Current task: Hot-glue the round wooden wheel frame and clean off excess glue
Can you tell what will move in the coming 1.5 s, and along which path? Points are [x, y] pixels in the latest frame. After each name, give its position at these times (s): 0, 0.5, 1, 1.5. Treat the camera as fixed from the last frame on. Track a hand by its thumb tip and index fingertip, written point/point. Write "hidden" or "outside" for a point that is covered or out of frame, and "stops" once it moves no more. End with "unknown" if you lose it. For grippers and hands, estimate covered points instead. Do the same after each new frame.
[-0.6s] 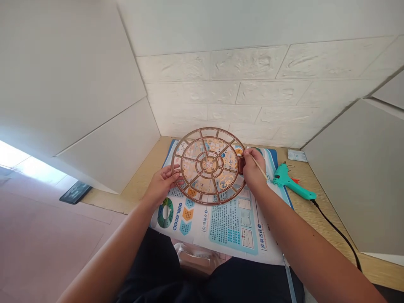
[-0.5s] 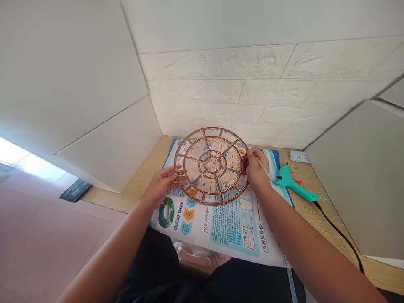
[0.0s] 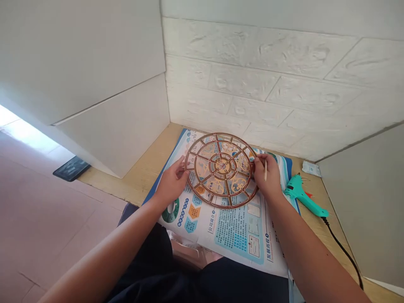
thin wooden stick: [266, 170] [245, 175] [238, 169] [267, 156]
left hand: [189, 171]/[188, 157] [186, 178]/[193, 165] [192, 181]/[197, 167] [204, 185]/[203, 168]
right hand: [254, 158]/[255, 158] [238, 165]/[241, 158] [240, 166]/[245, 153] [243, 166]/[241, 163]

